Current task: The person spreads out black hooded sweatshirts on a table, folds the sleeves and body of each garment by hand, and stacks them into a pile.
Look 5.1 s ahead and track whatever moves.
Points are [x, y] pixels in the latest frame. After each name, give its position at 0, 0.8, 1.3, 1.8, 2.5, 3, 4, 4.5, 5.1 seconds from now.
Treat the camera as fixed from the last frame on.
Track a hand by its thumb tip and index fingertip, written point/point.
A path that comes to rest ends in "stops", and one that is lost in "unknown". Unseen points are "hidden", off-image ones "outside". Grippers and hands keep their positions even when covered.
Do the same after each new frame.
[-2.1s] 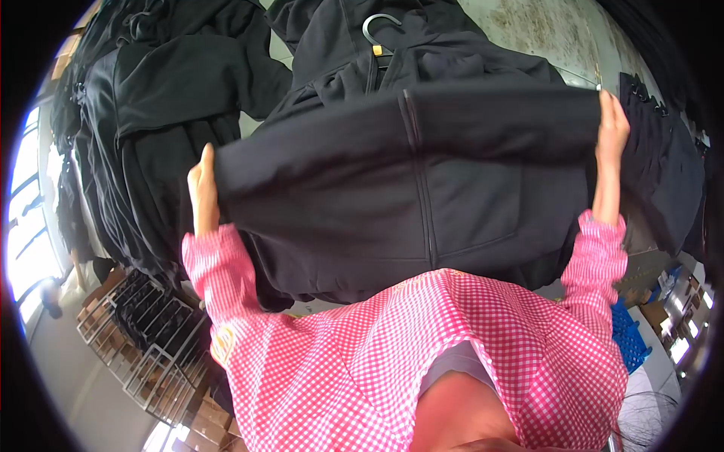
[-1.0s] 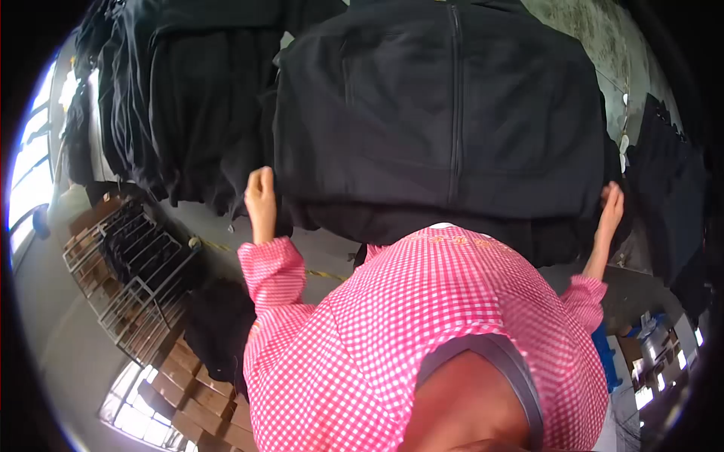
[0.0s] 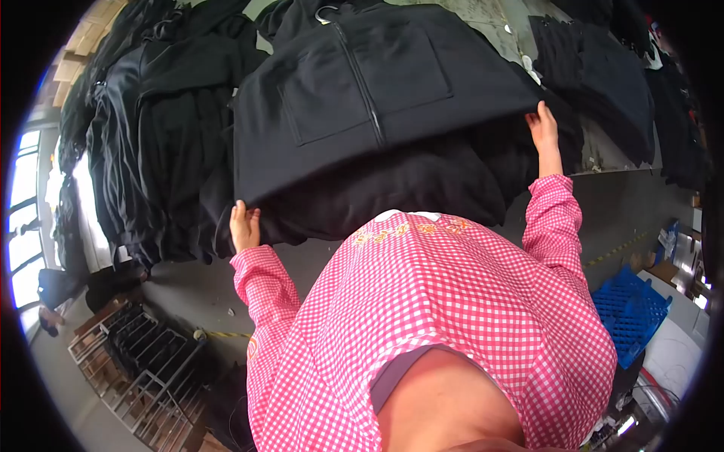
black zip-up hoodie: [368, 102] [381, 104] [369, 107] [399, 60] [555, 134] [658, 91] hidden hidden hidden
black zip-up hoodie: [390, 186] [390, 186] [390, 186] [390, 186] [390, 186] [390, 186] [390, 186] [390, 186] [348, 146]
left hand: [250, 207]/[247, 202] [238, 163]/[247, 172] [231, 168]/[244, 172] [203, 117]/[196, 97] [327, 29]/outside unknown
right hand: [539, 106]/[533, 106] [514, 101]/[522, 112] [514, 77]/[505, 89] [576, 42]/[561, 20] [690, 168]/[690, 143] unknown

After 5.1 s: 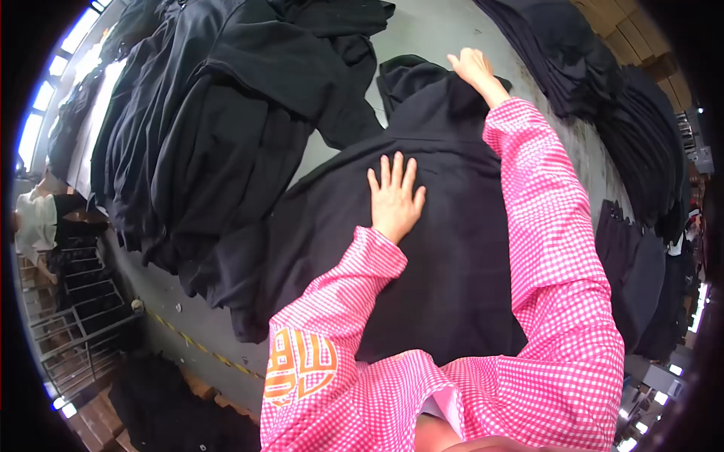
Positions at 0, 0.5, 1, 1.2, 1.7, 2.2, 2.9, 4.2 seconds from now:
black zip-up hoodie: [424, 237] [427, 197] [450, 247] [442, 246] [440, 243] [432, 240] [449, 235] [491, 243]
hanger with yellow size marker: hidden hidden [460, 115] [460, 115] [460, 115] [432, 111] [460, 96] [460, 96]
left hand: [422, 190]/[412, 161] [427, 199]/[418, 167] [408, 193]/[405, 167] [400, 188]/[396, 164] [383, 169]/[382, 149] [375, 175]/[373, 156] [406, 184]/[396, 182] [430, 197]/[434, 171]
right hand: [454, 60]/[463, 62] [508, 53]/[501, 39] [490, 236]/[487, 218] [458, 225]/[456, 215] [472, 266]/[467, 260] [434, 117]/[436, 115] [498, 234]/[503, 216] [570, 294]/[563, 295]

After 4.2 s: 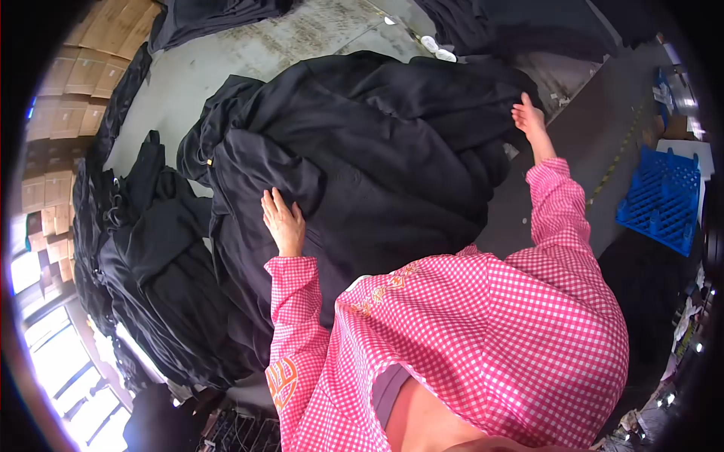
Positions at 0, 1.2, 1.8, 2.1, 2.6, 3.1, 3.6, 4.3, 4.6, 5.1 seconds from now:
black zip-up hoodie: [362, 175] [337, 197] [330, 202] [327, 201] [342, 173] [347, 177] [330, 176] [304, 246] [320, 223] [320, 229]
left hand: [295, 203]/[276, 189] [281, 233]/[288, 236] [271, 246]/[282, 242] [262, 239]/[252, 233] [328, 74]/[328, 70] [302, 63]/[301, 64] [276, 110]/[275, 104] [278, 303]/[277, 301] [277, 325]/[288, 321] [257, 319]/[255, 325]
right hand: [520, 99]/[516, 107] [439, 125]/[448, 127] [409, 104]/[404, 97] [417, 112]/[409, 101] [403, 123]/[394, 115] [415, 121]/[407, 110] [402, 113]/[391, 94] [326, 259]/[299, 255] [342, 229]/[317, 219] [357, 210]/[345, 201]

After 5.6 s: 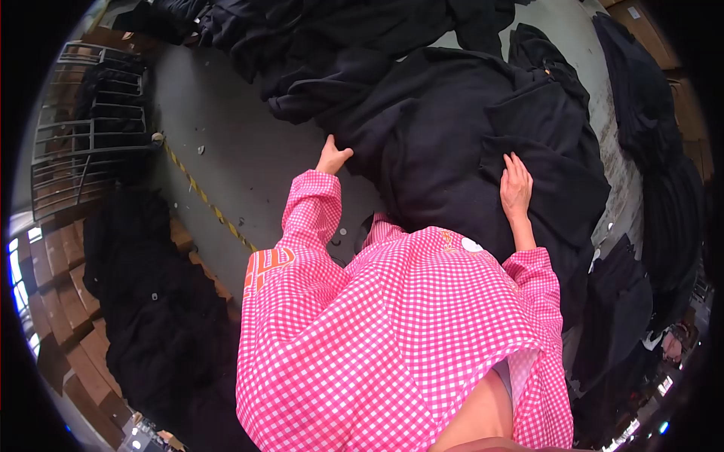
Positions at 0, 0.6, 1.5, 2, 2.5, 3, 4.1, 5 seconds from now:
black zip-up hoodie: [469, 147] [494, 149] [516, 162] [505, 156] [495, 134] [493, 140] [525, 154] [500, 142]
left hand: [342, 148]/[336, 139] [460, 147]/[469, 140] [432, 125]/[428, 102] [400, 122]/[399, 98] [396, 76]/[388, 75] [387, 66]/[381, 75] [418, 141]/[413, 142] [397, 156]/[401, 151]
right hand: [506, 172]/[507, 157] [516, 167]/[519, 154] [521, 125]/[522, 126] [595, 193]/[601, 184] [557, 157]/[560, 168] [554, 158]/[559, 166] [588, 235]/[588, 232] [560, 246]/[557, 243]

